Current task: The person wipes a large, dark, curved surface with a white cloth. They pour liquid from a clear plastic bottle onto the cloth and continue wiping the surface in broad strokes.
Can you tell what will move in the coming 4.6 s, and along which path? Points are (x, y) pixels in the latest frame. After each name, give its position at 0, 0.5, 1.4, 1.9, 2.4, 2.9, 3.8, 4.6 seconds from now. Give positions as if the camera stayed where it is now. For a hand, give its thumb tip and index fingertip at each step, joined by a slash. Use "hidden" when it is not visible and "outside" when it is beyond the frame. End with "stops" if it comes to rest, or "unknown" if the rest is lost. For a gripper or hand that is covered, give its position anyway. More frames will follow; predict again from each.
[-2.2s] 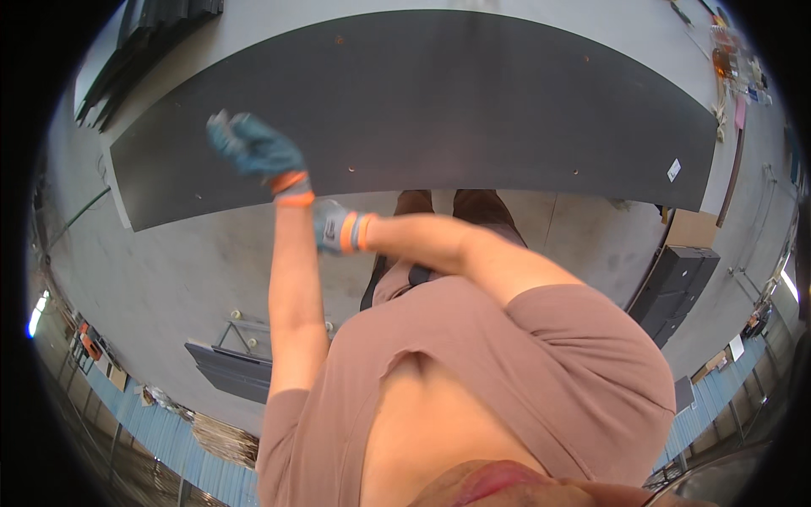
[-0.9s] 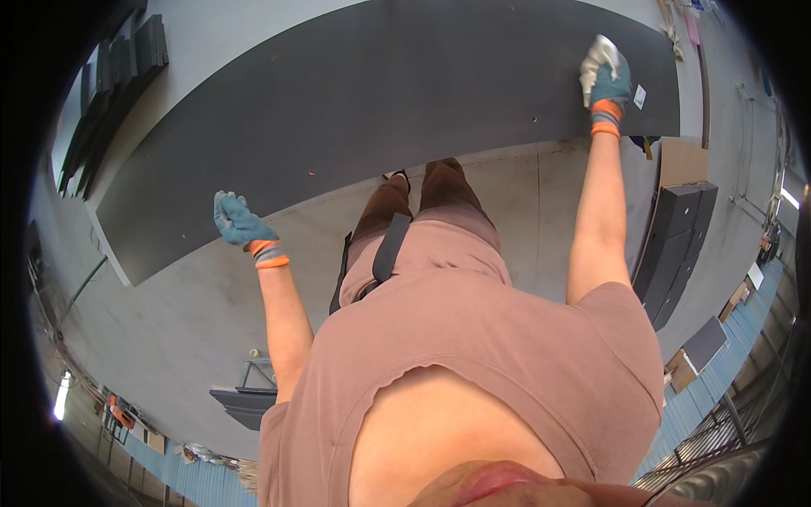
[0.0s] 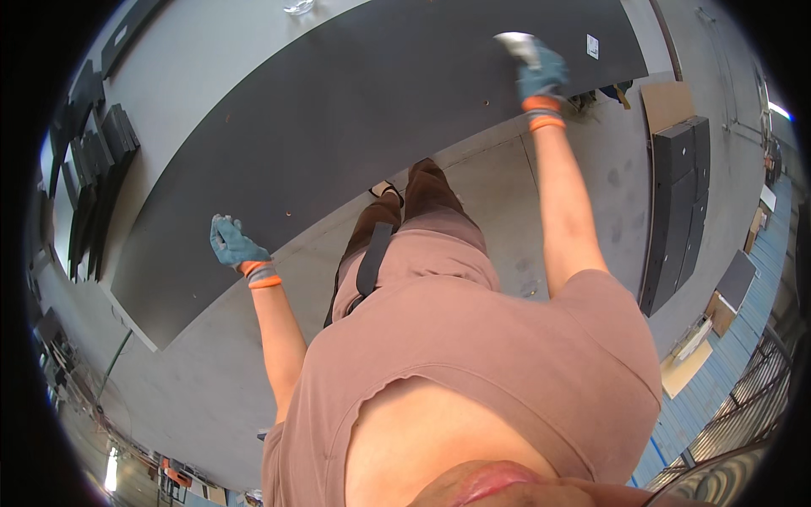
white cloth: (517, 46) (327, 210) (517, 7) (617, 33) outside (634, 68) outside (611, 10)
left hand: (217, 216)/(215, 212) (267, 112)/(260, 103) (400, 22)/(382, 13) (389, 28)/(374, 19) (390, 28)/(376, 19) (388, 29)/(373, 20) (385, 32)/(369, 23) (391, 29)/(379, 16)
right hand: (525, 57)/(510, 45) (343, 200)/(322, 189) (548, 28)/(542, 22) (611, 35)/(608, 29) outside (635, 77)/(636, 75) outside (613, 18)/(620, 14)

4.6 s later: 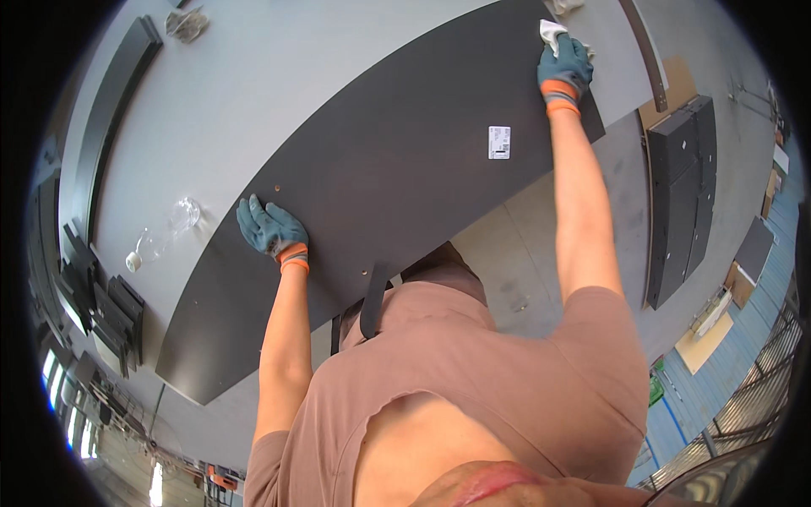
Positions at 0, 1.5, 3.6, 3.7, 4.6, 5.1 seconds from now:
white cloth: (555, 35) (239, 351) (218, 389) (211, 367) (219, 415) (179, 326)
left hand: (269, 203)/(254, 194) (336, 382)/(340, 379) (276, 391)/(278, 391) (278, 389)/(280, 389) (260, 396)/(263, 394) (252, 393)/(256, 393)
right hand: (558, 49)/(570, 38) (233, 344)/(236, 338) (216, 390)/(218, 384) (210, 371)/(210, 364) (218, 415)/(217, 410) (173, 323)/(177, 318)

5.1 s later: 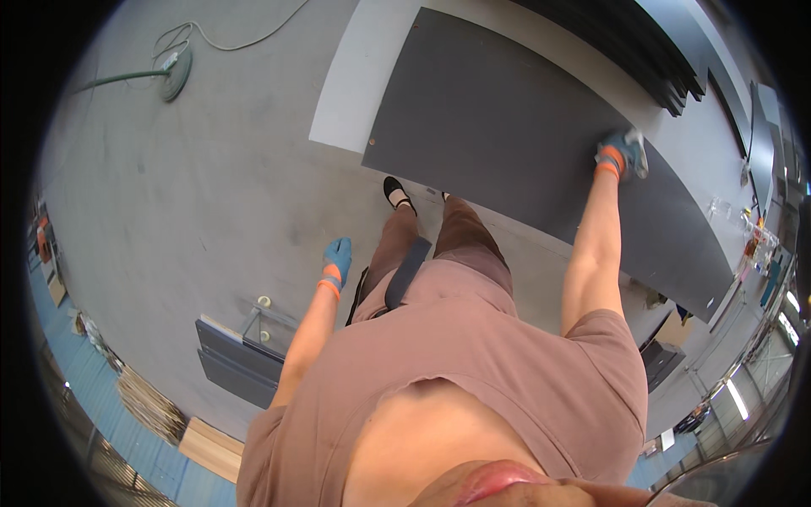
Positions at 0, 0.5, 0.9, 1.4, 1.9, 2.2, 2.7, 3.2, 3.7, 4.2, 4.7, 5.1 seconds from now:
white cloth: (634, 152) (248, 141) (497, 68) (317, 138) (404, 46) (401, 96) (419, 105) (417, 107) (418, 107) stops
left hand: (347, 239)/(351, 246) (331, 260)/(332, 263) (343, 236)/(346, 236) (355, 237)/(357, 239) (330, 205)/(323, 203) (380, 104)/(357, 94) (399, 93)/(380, 86) stops
right hand: (620, 130)/(619, 136) (239, 131)/(239, 136) (501, 63)/(508, 57) (326, 160)/(320, 157) (376, 77)/(379, 60) (414, 115)/(414, 92) (538, 74)/(548, 75) (528, 69)/(536, 70) (504, 59)/(514, 58) (478, 49)/(491, 48) stops

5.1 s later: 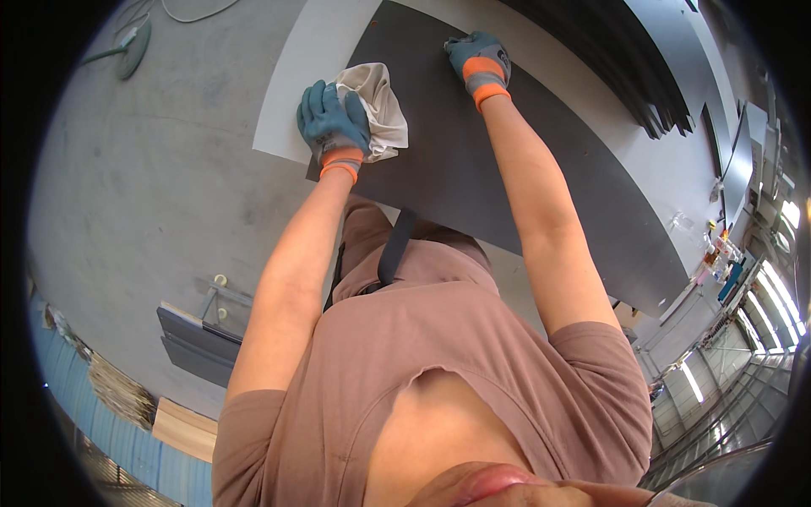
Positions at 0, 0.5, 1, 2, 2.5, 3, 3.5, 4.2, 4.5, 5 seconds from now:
white cloth: (375, 109) (376, 110) (377, 109) (349, 105) (536, 114) (206, 89) (227, 205) (274, 178) (325, 130) (310, 181)
left hand: (353, 94)/(331, 88) (355, 95)/(334, 87) (356, 94)/(334, 85) (262, 177)/(272, 176) (257, 212)/(260, 222) (250, 198)/(251, 206) (237, 198)/(244, 200) (269, 175)/(284, 161) (286, 193)/(282, 171) (243, 206)/(251, 203)
right hand: (446, 45)/(462, 47) (448, 44)/(464, 47) (449, 45)/(461, 48) (340, 138)/(332, 102) (506, 88)/(532, 92) (222, 72)/(212, 60) (243, 189)/(226, 185) (286, 176)/(275, 160) (327, 128)/(323, 108) (309, 160)/(307, 154)

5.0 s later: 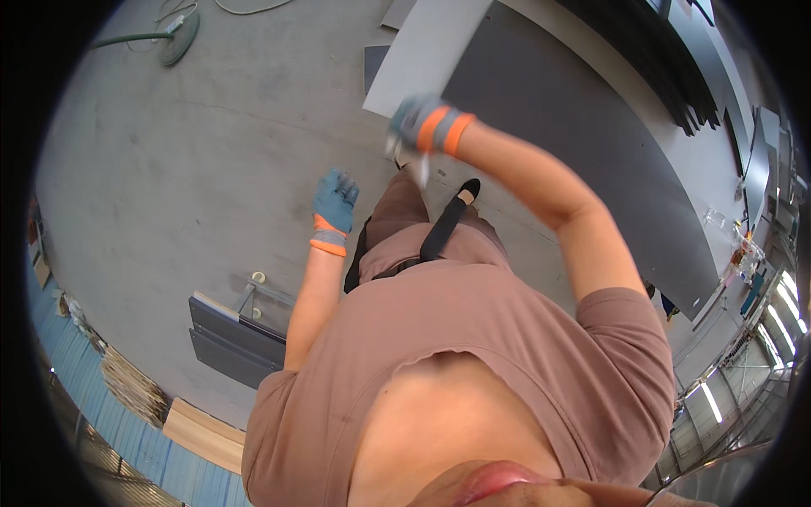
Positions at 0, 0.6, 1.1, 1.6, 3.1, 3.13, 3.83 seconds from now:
white cloth: (408, 152) (478, 175) (597, 276) (651, 283) (708, 266) (708, 264) (702, 257)
clear plastic bottle: (718, 221) (718, 221) hidden hidden (719, 247) (718, 253) (709, 285)
left hand: (328, 171)/(336, 171) (465, 213)/(460, 186) (610, 254)/(599, 251) (670, 285)/(661, 279) (714, 237)/(714, 225) (711, 247)/(710, 236) (705, 278)/(697, 280)
right hand: (411, 131)/(405, 127) (489, 180)/(478, 168) (614, 282)/(602, 266) (644, 308)/(639, 284) (707, 269)/(708, 263) (707, 268)/(709, 263) (701, 265)/(701, 257)

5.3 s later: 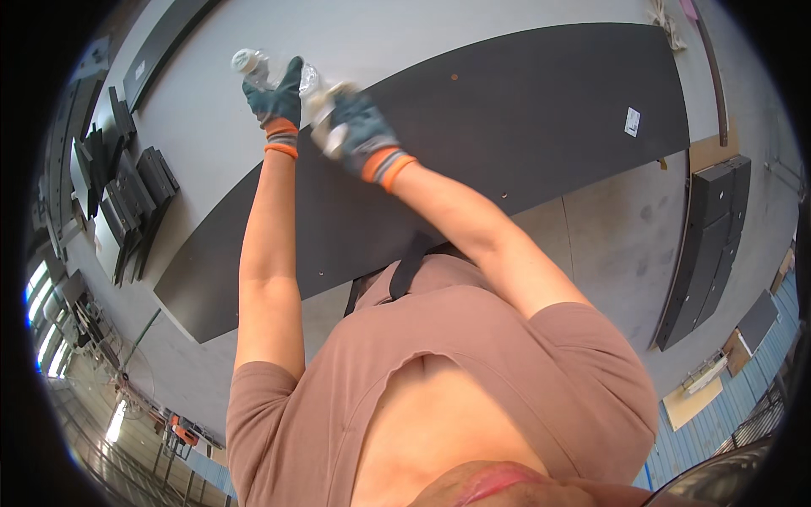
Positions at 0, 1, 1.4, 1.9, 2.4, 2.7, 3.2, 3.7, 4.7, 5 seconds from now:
white cloth: (329, 119) (488, 35) (309, 129) (309, 130) (370, 84) (486, 39) (460, 60) (635, 30) (651, 26) (672, 91)
left hand: (299, 58)/(264, 55) (321, 160)/(299, 158) (322, 158)/(299, 154) (323, 160)/(299, 155) (321, 157)/(301, 152) (311, 165)/(295, 161) (319, 140)/(295, 145) (355, 115)/(336, 123) (353, 119)/(335, 124) (353, 122)/(335, 128)
right hand: (350, 121)/(346, 96) (475, 45)/(480, 44) (324, 133)/(313, 107) (335, 139)/(322, 115) (383, 85)/(386, 66) (490, 49)/(495, 32) (482, 70)/(470, 44) (628, 37)/(635, 28) (648, 32)/(653, 23) (665, 104)/(676, 88)

